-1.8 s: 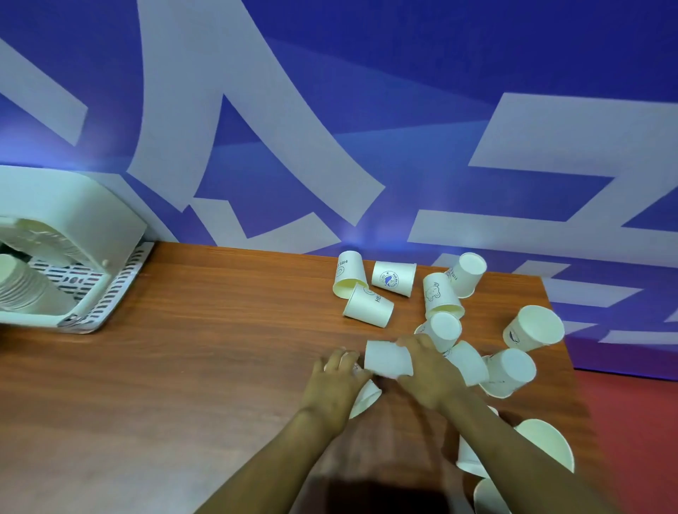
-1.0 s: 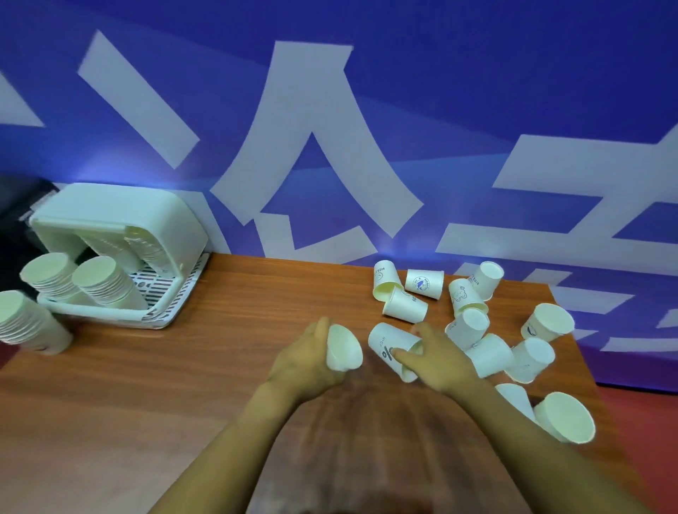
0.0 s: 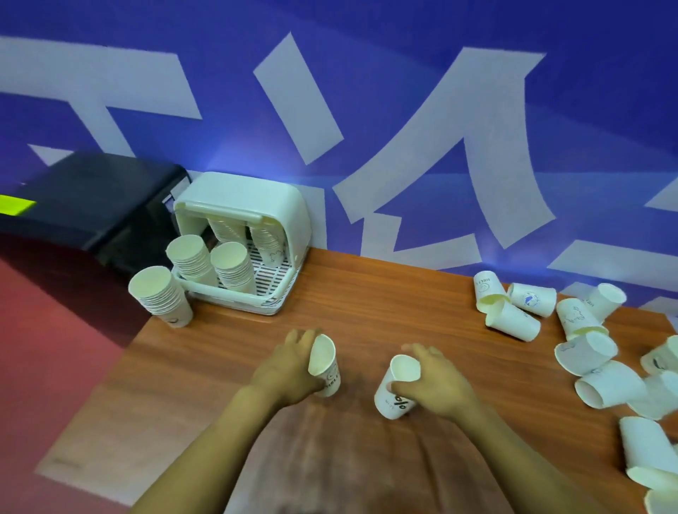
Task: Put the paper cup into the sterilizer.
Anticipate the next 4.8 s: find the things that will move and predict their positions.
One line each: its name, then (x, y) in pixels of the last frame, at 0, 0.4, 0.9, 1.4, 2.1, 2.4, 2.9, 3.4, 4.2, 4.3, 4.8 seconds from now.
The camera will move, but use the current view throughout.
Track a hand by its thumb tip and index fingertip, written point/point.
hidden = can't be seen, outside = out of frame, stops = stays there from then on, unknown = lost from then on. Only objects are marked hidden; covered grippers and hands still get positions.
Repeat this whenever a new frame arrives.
white paper cup: (324, 365) (231, 300) (180, 237) (194, 252) (195, 245) (192, 246) (187, 243) stops
white paper cup with percent sign: (397, 387) (275, 301) (217, 241) (221, 255) (228, 246) (218, 238) stops
stack of white paper cups: (234, 268) (234, 268) (234, 268) (234, 268) (229, 268) (223, 262) (227, 253) stops
left hand: (326, 383)/(322, 329) (223, 309)/(227, 261) (175, 246)/(173, 209) (184, 267)/(183, 227) (188, 259)/(189, 226) (182, 258)/(186, 225) (178, 260)/(178, 221) (218, 281)/(225, 250) (408, 399)/(414, 371) (414, 392)/(419, 366) (518, 430)/(513, 392)
right hand: (389, 384)/(400, 346) (264, 302)/(284, 270) (208, 252)/(221, 217) (207, 268)/(235, 236) (213, 249)/(241, 250) (221, 246)/(228, 238) (222, 250)/(242, 245) (258, 292)/(268, 291) (476, 399)/(474, 395) (486, 404)/(484, 399) (601, 454)/(602, 440)

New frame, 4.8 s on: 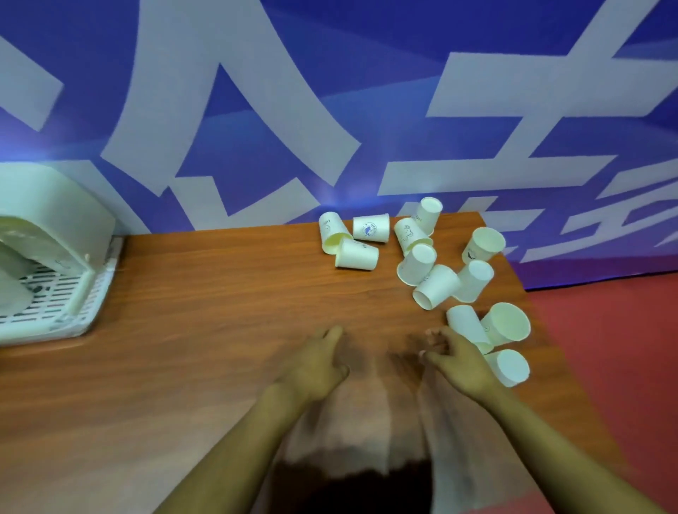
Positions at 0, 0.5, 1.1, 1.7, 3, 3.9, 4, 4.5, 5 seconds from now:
white paper cup: (468, 326) (468, 326) (471, 327) (359, 339) (0, 291) (52, 293) (29, 291) (1, 302) hidden
white paper cup with black print: (509, 368) (489, 375) (490, 384) (425, 353) (166, 336) (98, 304) (60, 295) (38, 295) (37, 295)
left hand: (351, 362)/(347, 327) (483, 354)/(462, 322) (495, 344)/(459, 315) (372, 356)/(344, 326) outside (41, 299)/(38, 258) (10, 305)/(9, 262) outside outside
right hand: (420, 354)/(422, 341) (509, 387)/(495, 351) (514, 398)/(494, 358) (429, 377)/(431, 334) (128, 337)/(152, 320) (55, 322)/(100, 271) (20, 314)/(48, 261) (9, 317)/(20, 262) (61, 359)/(86, 334)

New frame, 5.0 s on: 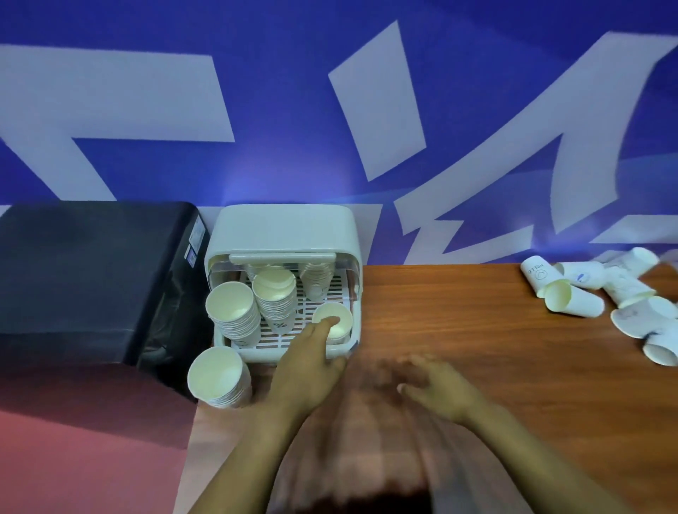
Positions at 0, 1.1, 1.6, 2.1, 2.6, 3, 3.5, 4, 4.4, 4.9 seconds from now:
white paper cup with HELLO print: (541, 276) (541, 276) (545, 274) (532, 289) (546, 310) (545, 380) (452, 367) (347, 355) (331, 325) (344, 321)
white paper cup with HELLO print: (574, 300) (574, 300) (569, 300) (561, 316) (604, 328) (602, 372) (521, 369) (417, 366) (402, 364) (417, 359)
left hand: (345, 352)/(339, 314) (598, 352)/(588, 312) (544, 275)/(562, 255) (535, 293)/(543, 277) (580, 328)/(548, 293) (585, 401)/(547, 364) (481, 390)/(450, 339) (363, 374)/(334, 321) (350, 338)/(319, 294) (362, 346)/(329, 292)
right hand: (398, 387)/(397, 364) (640, 364)/(621, 345) (586, 308)/(578, 277) (573, 323)/(567, 292) (621, 324)/(615, 284) (626, 389)/(608, 339) (534, 392)/(531, 329) (414, 386)/(421, 325) (397, 382)/(405, 325) (413, 375)/(420, 321)

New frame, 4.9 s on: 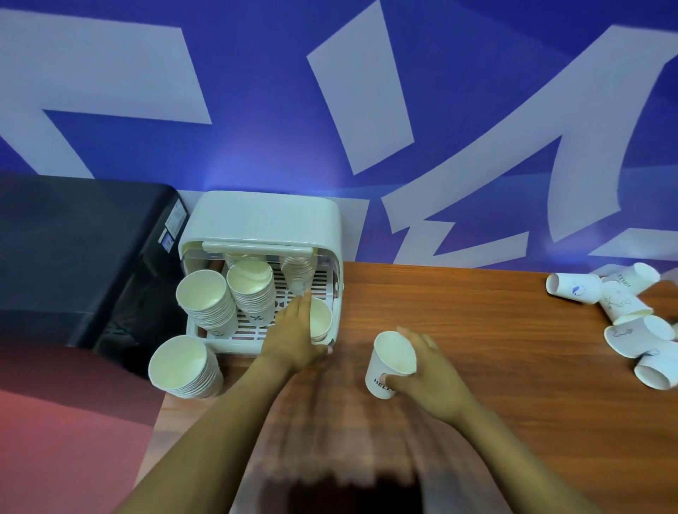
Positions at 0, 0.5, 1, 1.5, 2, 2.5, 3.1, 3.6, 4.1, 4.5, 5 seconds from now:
white paper cup with HELLO print: (319, 319) (304, 320) hidden hidden hidden hidden hidden hidden hidden hidden hidden
white paper cup with HELLO print: (389, 364) (320, 292) (308, 315) stops
white paper cup with cartoon animal: (639, 336) (639, 336) (639, 336) (639, 336) (639, 336) (639, 336) (645, 333) (629, 335) (608, 356) (564, 387) (499, 407)
white paper cup with blue logo: (658, 367) (658, 367) (658, 367) (658, 367) (658, 367) (658, 367) (653, 371) (639, 375) (656, 380) (640, 394) (560, 411)
left hand: (335, 346)/(307, 288) (296, 351)/(274, 296) (300, 346)/(282, 294) (381, 388)/(372, 342) (535, 411)/(520, 378) outside/(675, 357) outside/(670, 314) (655, 342)/(638, 313) (633, 378)/(608, 349) (585, 417)/(571, 390) (547, 447)/(489, 403)
right hand: (381, 380)/(396, 325) (316, 317)/(325, 261) (331, 358)/(332, 314) (447, 410)/(444, 388) (607, 426)/(595, 407) outside outside/(659, 342) (676, 369)/(645, 342) outside/(675, 362) outside/(663, 376) (578, 433)/(579, 376)

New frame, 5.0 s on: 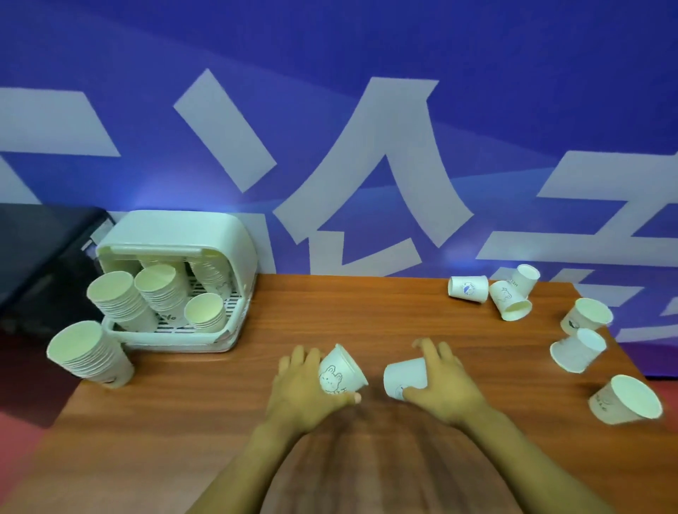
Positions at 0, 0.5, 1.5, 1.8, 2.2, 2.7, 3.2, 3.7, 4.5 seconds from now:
white paper cup with cartoon animal: (341, 372) (271, 376) (164, 282) (190, 288) (198, 303) (157, 297) hidden hidden hidden
white paper cup with blue logo: (405, 378) (340, 368) (269, 344) (270, 351) (269, 359) (203, 285) (204, 303) stops
left hand: (361, 395)/(326, 366) (271, 402)/(262, 352) (164, 299)/(159, 254) (188, 303)/(186, 259) (201, 323)/(200, 277) (133, 311)/(130, 274) (143, 318)/(143, 279) (238, 366)/(245, 337) (401, 386)/(397, 367)
right hand: (399, 388)/(410, 343) (329, 383)/(336, 335) (247, 338)/(264, 303) (248, 345)/(266, 317) (249, 347)/(272, 317) (178, 294)/(192, 256) (195, 318)/(215, 266) (289, 390)/(299, 361) (476, 423)/(470, 402)

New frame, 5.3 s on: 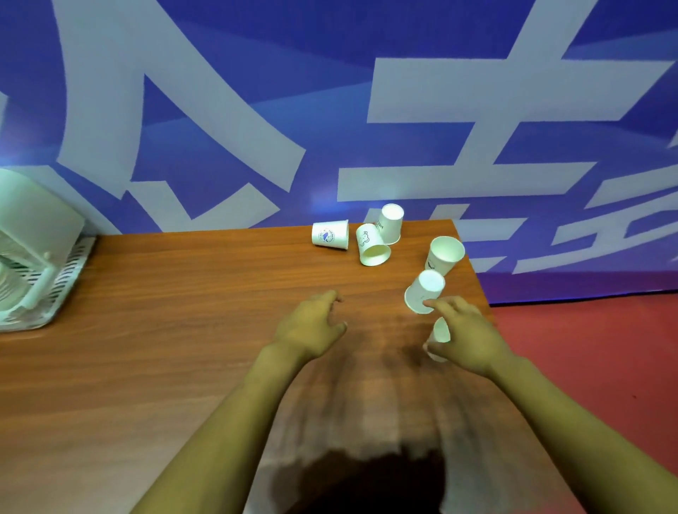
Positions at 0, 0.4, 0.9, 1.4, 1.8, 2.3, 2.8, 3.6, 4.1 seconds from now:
white paper cup with blue logo: (425, 290) (425, 290) (430, 289) (373, 285) (293, 300) (139, 318) (52, 327) outside outside
white paper cup with small lettering: (440, 340) (448, 336) (462, 321) (451, 327) (379, 331) (212, 337) (150, 336) (30, 338) (39, 327)
left hand: (346, 322)/(343, 299) (413, 294)/(406, 259) (440, 297)/(436, 271) (380, 300)/(361, 279) (300, 323)/(277, 277) (124, 358)/(111, 298) (34, 359)/(38, 311) outside outside
right hand: (423, 345)/(425, 299) (443, 346)/(437, 298) (459, 332)/(444, 301) (446, 342)/(435, 310) (371, 346)/(357, 308) (191, 353)/(190, 306) (128, 351)/(130, 304) outside/(22, 302) outside/(38, 293)

